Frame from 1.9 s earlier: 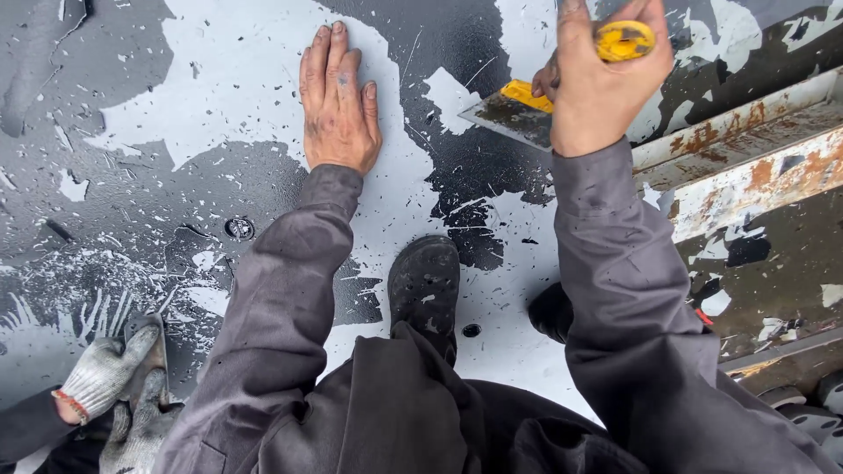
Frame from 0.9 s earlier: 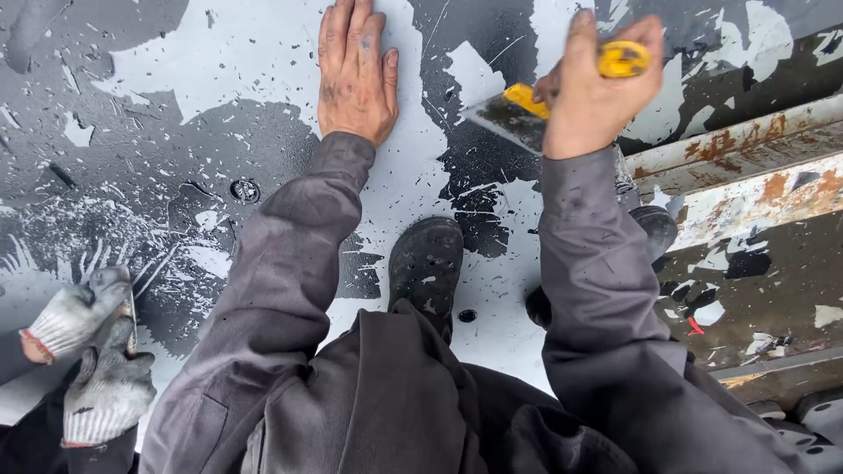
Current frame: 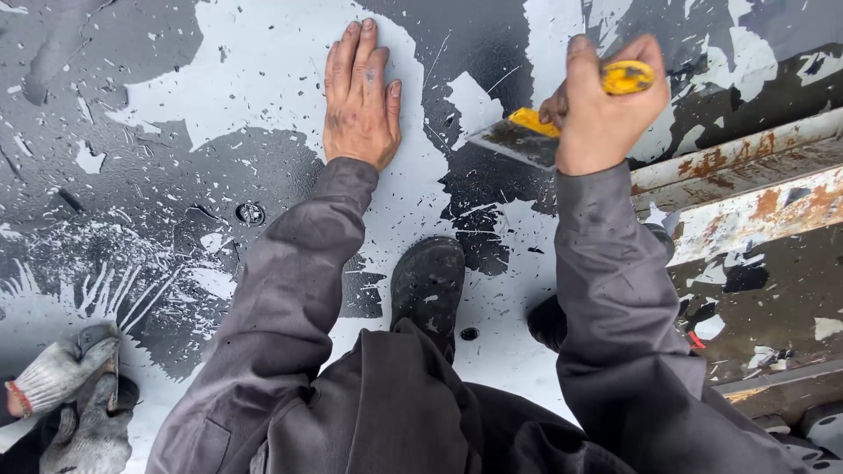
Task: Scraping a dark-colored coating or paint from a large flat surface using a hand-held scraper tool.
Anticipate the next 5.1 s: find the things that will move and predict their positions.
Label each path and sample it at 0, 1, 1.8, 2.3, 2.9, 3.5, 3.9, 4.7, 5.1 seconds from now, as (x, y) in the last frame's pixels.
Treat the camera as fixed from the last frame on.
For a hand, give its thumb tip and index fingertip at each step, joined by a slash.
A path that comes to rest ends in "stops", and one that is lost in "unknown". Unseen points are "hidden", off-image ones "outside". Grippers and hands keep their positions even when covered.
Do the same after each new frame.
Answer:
yellow-handled wide metal scraper: (537, 121) (574, 112) (524, 120) (535, 121) (533, 111) (501, 108) (472, 146) (555, 125) (548, 120)
right hand: (581, 42)/(612, 71) (622, 46)/(641, 80) (575, 61)/(596, 97) (576, 43)/(605, 82) (574, 33)/(598, 71) (513, 31)/(545, 55) (512, 63)/(536, 87) (657, 94)/(646, 80) (624, 107)/(621, 93)

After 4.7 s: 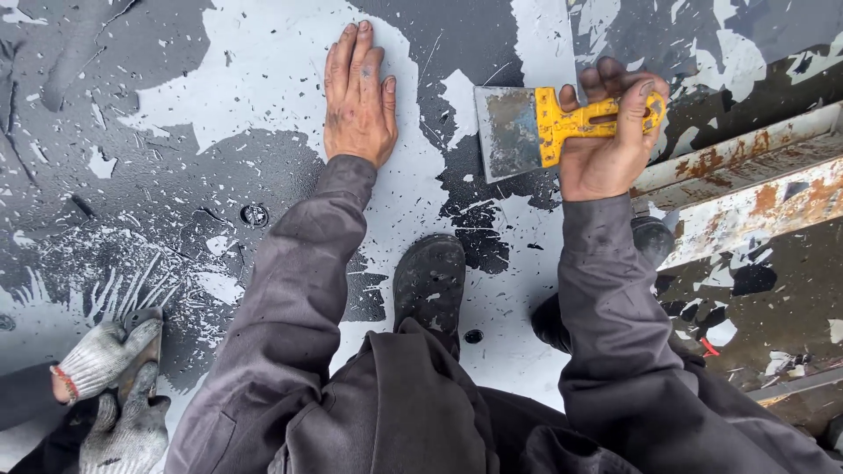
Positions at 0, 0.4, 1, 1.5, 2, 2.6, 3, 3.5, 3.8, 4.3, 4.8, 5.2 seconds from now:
yellow-handled wide metal scraper: (551, 126) (542, 121) (590, 116) (535, 130) (524, 127) (543, 131) (531, 136) (562, 135) (546, 135) (554, 143) (524, 147) (533, 145)
left hand: (388, 79)/(379, 50) (384, 73)/(378, 46) (384, 69)/(376, 44) (387, 68)/(377, 38) (391, 68)/(379, 30) (389, 63)/(373, 30) (392, 62)/(375, 19) (387, 68)/(374, 35) (389, 65)/(370, 22) (392, 59)/(376, 19) (387, 61)/(368, 13) (386, 66)/(368, 21)
right hand: (647, 91)/(636, 79) (615, 104)/(612, 91) (738, 92)/(676, 128) (627, 84)/(596, 120) (613, 72)/(583, 112) (648, 90)/(609, 121) (620, 83)/(586, 125) (687, 94)/(636, 132) (653, 83)/(611, 123) (667, 105)/(628, 133) (620, 106)/(587, 134) (619, 106)/(592, 135)

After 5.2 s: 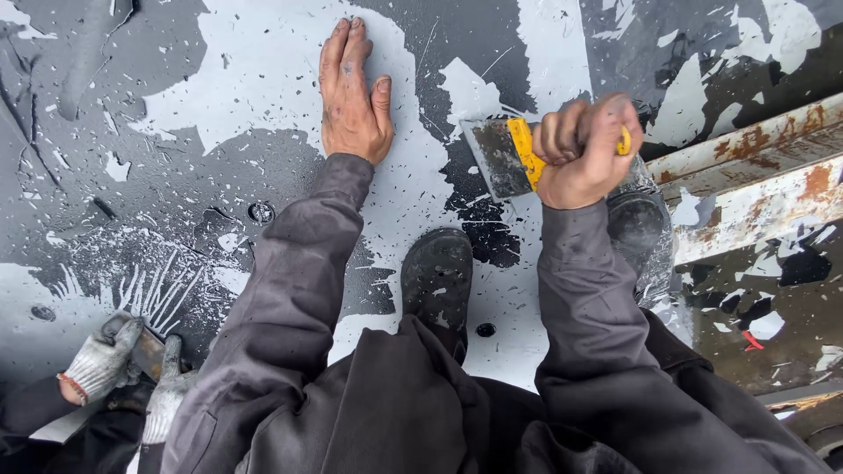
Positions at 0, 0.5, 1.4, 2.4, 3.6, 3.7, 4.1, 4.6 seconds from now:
yellow-handled wide metal scraper: (528, 153) (538, 150) (529, 149) (559, 148) (483, 180) (540, 139) (565, 140) (523, 171)
left hand: (383, 78)/(362, 35) (378, 77)/(353, 31) (378, 74)/(356, 30) (381, 65)/(356, 19) (382, 65)/(356, 16) (382, 68)/(353, 18) (380, 59)/(360, 14) (456, 202)/(469, 213)
right hand: (616, 109)/(594, 139) (654, 102)/(617, 141) (636, 104)/(606, 135) (674, 104)/(640, 138) (557, 129)/(544, 161) (621, 113)/(593, 147) (691, 95)/(649, 134) (578, 188)/(567, 178)

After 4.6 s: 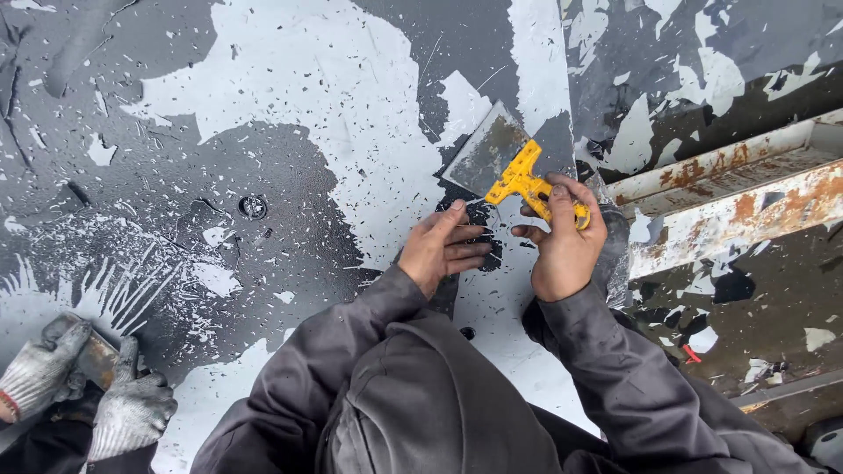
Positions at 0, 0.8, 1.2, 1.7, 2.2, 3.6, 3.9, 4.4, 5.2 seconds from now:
yellow-handled wide metal scraper: (516, 174) (440, 201) (429, 174) (445, 193) (430, 190) (450, 180) (442, 165) (426, 172) (432, 169)
left hand: (451, 200)/(460, 213) (414, 168)/(418, 181) (409, 146)/(412, 155) (419, 159)/(428, 162) (415, 145)/(417, 160) (425, 143)/(434, 155) (412, 125)/(418, 140) (406, 119)/(411, 131) (426, 118)/(428, 126)
right hand: (565, 191)/(554, 182) (447, 184)/(438, 199) (436, 162)/(430, 177) (461, 170)/(449, 169) (443, 172)/(444, 165) (456, 149)/(455, 144) (445, 136)/(442, 130) (439, 145)/(435, 139) (451, 146)/(445, 146)

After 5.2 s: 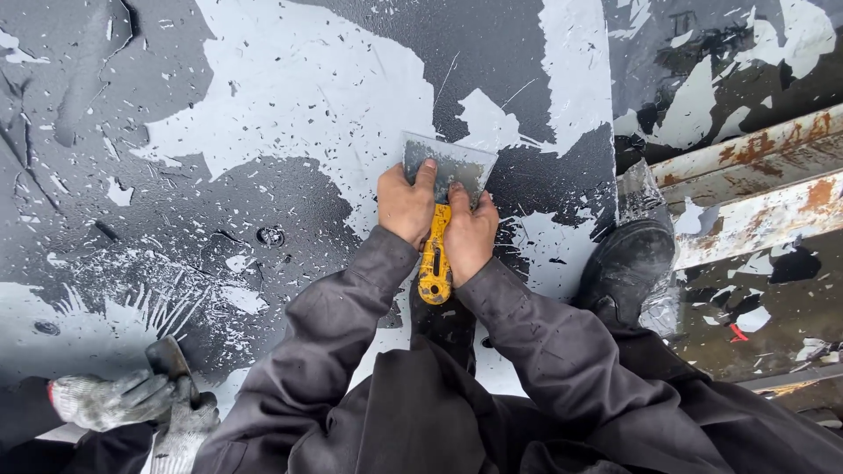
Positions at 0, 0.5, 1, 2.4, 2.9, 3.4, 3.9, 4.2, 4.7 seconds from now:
yellow-handled wide metal scraper: (440, 209) (448, 225) (452, 220) (494, 220) (499, 210) (504, 199) (492, 211) (494, 210) (502, 215)
left hand: (431, 161)/(435, 166) (421, 186)/(433, 186) (423, 183)/(419, 182) (463, 188)/(459, 190) (493, 172)/(492, 163) (493, 153)/(494, 153) (486, 167)/(483, 164) (486, 165)/(483, 165) (489, 176)/(487, 175)
right hand: (459, 185)/(454, 183) (462, 187)/(462, 178) (462, 187)/(463, 183) (511, 193)/(507, 191) (519, 187)/(513, 185) (529, 162)/(523, 159) (512, 192)/(506, 188) (513, 188)/(504, 186) (519, 183)/(513, 179)

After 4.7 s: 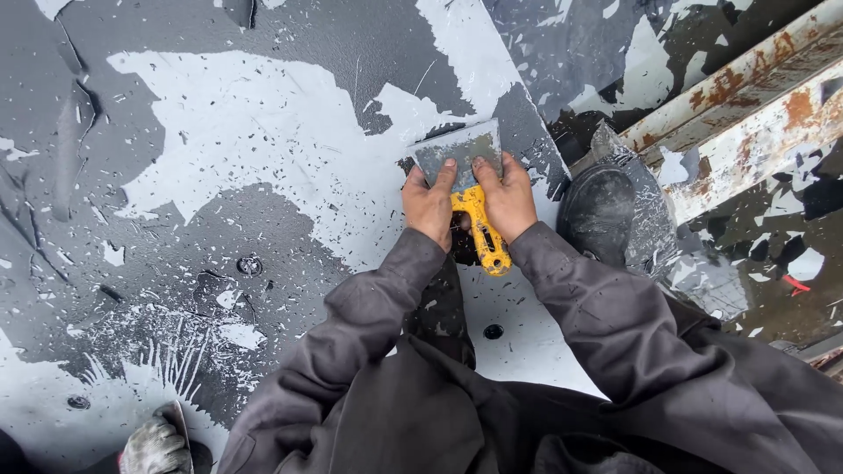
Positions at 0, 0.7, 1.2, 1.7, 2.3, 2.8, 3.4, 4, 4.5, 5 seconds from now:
yellow-handled wide metal scraper: (469, 199) (464, 204) (486, 158) (516, 323) (577, 433) (475, 264) (426, 253) (420, 245) (416, 255) (408, 236)
left hand: (446, 162)/(446, 163) (442, 151)/(433, 144) (432, 201)/(434, 203) outside outside outside (385, 238)/(399, 230) (371, 220)/(378, 217) (355, 242)/(359, 235) (356, 218)/(365, 213)
right hand: (478, 164)/(474, 162) (477, 159)/(469, 160) (502, 114)/(502, 118) (503, 292)/(513, 263) (554, 411)/(569, 363) (462, 242)/(473, 198) (405, 220)/(400, 206) (399, 213)/(399, 207) (391, 221)/(391, 212) (391, 205)/(390, 201)

